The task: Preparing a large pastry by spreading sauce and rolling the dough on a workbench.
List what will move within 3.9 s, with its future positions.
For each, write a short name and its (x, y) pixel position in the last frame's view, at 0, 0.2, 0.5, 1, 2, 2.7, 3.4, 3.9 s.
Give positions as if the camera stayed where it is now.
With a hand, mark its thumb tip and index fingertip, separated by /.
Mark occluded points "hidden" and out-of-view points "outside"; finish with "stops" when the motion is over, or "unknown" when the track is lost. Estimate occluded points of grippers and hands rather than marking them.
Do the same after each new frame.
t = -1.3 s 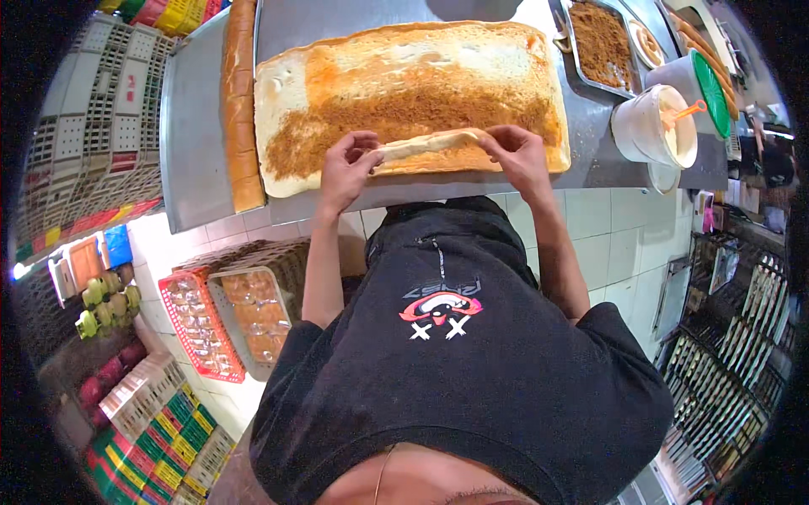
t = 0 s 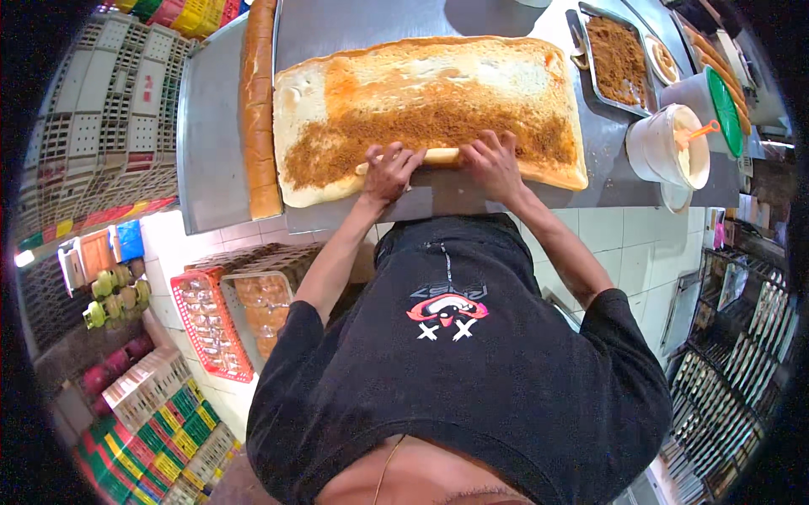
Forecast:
large rectangular pastry sheet with brown topping: (427, 111) (422, 110) (418, 115) (409, 114) (414, 102) (440, 108) (427, 103) (423, 104)
left hand: (414, 165)/(422, 150) (413, 160)/(424, 151) (369, 221)/(374, 209) (343, 211)/(348, 193) (400, 169)/(406, 141) (473, 167)/(489, 141) (361, 179)/(366, 150) (319, 193)/(327, 171)
right hand: (469, 161)/(463, 147) (463, 161)/(454, 151) (465, 187)/(456, 173) (434, 204)/(421, 185) (417, 158)/(406, 140) (509, 157)/(499, 136) (537, 161)/(520, 140) (529, 168)/(516, 146)

